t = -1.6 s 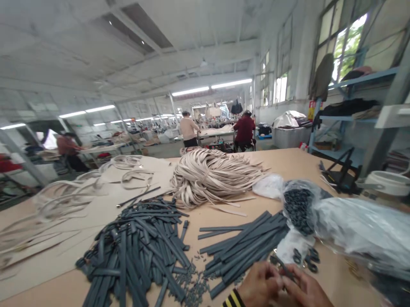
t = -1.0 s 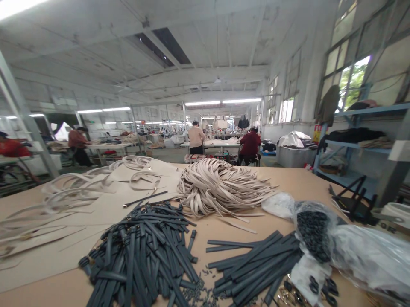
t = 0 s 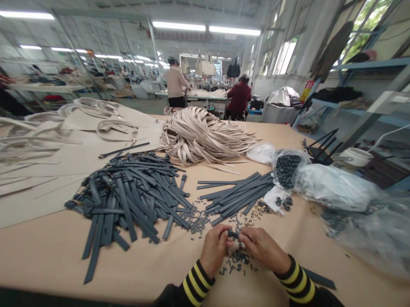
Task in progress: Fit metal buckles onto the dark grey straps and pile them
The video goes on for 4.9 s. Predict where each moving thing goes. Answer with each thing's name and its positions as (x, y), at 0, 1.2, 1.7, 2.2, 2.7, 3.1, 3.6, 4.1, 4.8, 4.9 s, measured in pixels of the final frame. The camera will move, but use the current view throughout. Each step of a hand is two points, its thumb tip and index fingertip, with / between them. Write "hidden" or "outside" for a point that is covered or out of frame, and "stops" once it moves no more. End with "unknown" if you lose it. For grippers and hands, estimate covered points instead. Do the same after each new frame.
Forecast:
dark grey strap: (282, 258) (266, 227) (262, 232) (256, 238) (250, 241) (248, 237) (249, 238) (249, 239) (291, 270) (300, 272)
gold metal buckle: hidden (255, 212) (255, 220) (254, 229) (254, 242) (251, 237) (251, 239) (251, 242) (250, 248) (250, 249)
left hand: (230, 230)/(233, 230) (252, 224)/(255, 222) (249, 224)/(253, 228) (249, 223)/(245, 230) (253, 233)/(250, 242) (251, 231)/(253, 244) (251, 234)/(250, 238) (254, 239)/(253, 243) stops
right hand: (241, 235)/(246, 246) (271, 230)/(271, 236) unknown

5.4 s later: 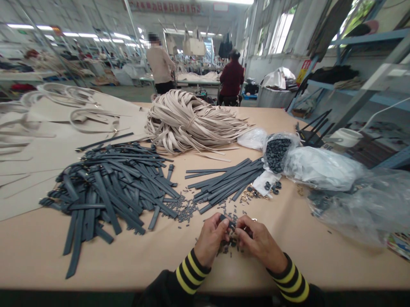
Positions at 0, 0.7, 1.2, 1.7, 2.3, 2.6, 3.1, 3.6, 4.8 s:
dark grey strap: (236, 227) (233, 228) (234, 233) (234, 237) (233, 232) (270, 234) (257, 224) (258, 218) (254, 220)
gold metal buckle: (231, 230) (233, 238) (235, 230) (229, 227) (231, 225) (232, 224) (224, 221) (219, 220) (218, 224)
left hand: (230, 220)/(232, 223) (234, 229)/(237, 229) (236, 231)/(238, 232) (232, 232)/(228, 236) (230, 226)/(226, 230) (235, 226)/(231, 233) (234, 221)/(231, 230) stops
right hand: (237, 229)/(237, 233) (235, 231)/(240, 228) (235, 235)/(242, 227) (236, 241)/(240, 245) (235, 233)/(240, 245) (243, 221)/(244, 227) (253, 196)/(254, 197) (235, 224)/(239, 227) (251, 227)/(250, 221)

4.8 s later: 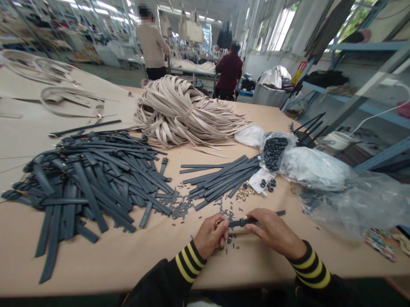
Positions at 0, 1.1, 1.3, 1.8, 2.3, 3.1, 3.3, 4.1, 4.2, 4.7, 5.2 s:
dark grey strap: (254, 219) (249, 235) (243, 236) (236, 229) (129, 149) stops
dark grey strap: hidden hidden hidden hidden (243, 182) (225, 206) (226, 213) (231, 217) (231, 217) (250, 218) (249, 217)
gold metal buckle: (218, 223) hidden hidden hidden hidden (87, 148) stops
left hand: (230, 221)/(228, 229) (233, 232)/(232, 237) (232, 231)/(232, 238) (231, 231)/(232, 227) (159, 181)/(160, 180) (203, 205)/(203, 214) (204, 202)/(204, 215) (209, 204)/(211, 215) (210, 205)/(211, 214) (214, 208)/(211, 215) (215, 209)/(213, 217)
right hand: (249, 225)/(248, 218) (240, 235)/(245, 245) (236, 236)/(245, 246) (229, 233)/(233, 245) (240, 191)/(239, 193) (247, 203)/(248, 210) (253, 214)/(253, 222) (248, 221)/(244, 222) (247, 222)/(243, 221) (230, 218)/(226, 214) (226, 217)/(224, 213)

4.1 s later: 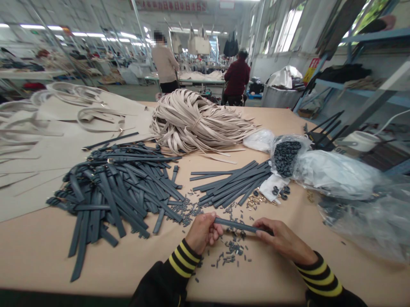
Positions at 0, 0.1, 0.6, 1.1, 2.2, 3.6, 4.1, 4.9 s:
dark grey strap: (241, 226) (241, 226) (262, 228) (260, 227) (266, 244) (264, 239) (264, 237) (255, 223)
left hand: (219, 213)/(220, 223) (219, 213)/(221, 223) (223, 216)/(221, 224) (224, 217)/(222, 226) (225, 218)/(222, 227) (226, 227)/(223, 224) (226, 227)/(224, 224) (224, 222)/(218, 223)
right hand: (260, 231)/(256, 233) (259, 233)/(254, 231) (240, 228)/(236, 223) (236, 226)/(234, 222) (233, 230)/(230, 233) (230, 227)/(223, 225) (229, 229)/(223, 225) (225, 231)/(228, 227)

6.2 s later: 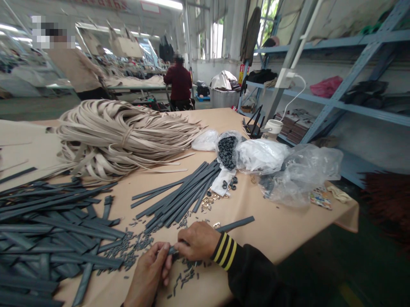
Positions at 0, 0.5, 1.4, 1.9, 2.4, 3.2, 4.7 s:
dark grey strap: (214, 232) (212, 235) (224, 246) (232, 239) (224, 201) (220, 204) (239, 242)
left hand: (172, 243)/(169, 260) (170, 244)/(165, 241) (180, 246)/(180, 243) (162, 237)/(165, 232) (209, 206)/(212, 206) (205, 198)/(206, 199) (192, 234)/(192, 244)
right hand: (176, 247)/(182, 243) (178, 245)/(179, 248) (187, 244)/(184, 247) (199, 226)/(200, 229) (222, 197)/(222, 203) (217, 202)/(218, 208) (196, 239)/(200, 244)

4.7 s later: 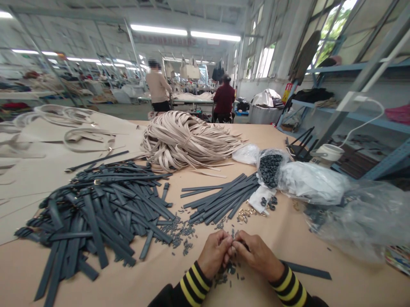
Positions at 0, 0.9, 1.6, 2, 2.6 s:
dark grey strap: (282, 263) (268, 234) (276, 272) (234, 247) (268, 271)
left hand: (233, 236)/(230, 246) (254, 241)/(256, 243) (228, 236)/(227, 244) (222, 238)/(223, 246) (216, 234)/(214, 244)
right hand: (236, 243)/(238, 249) (265, 232)/(264, 235) (229, 242)/(232, 249) (226, 242)/(226, 253) (229, 243)/(227, 247)

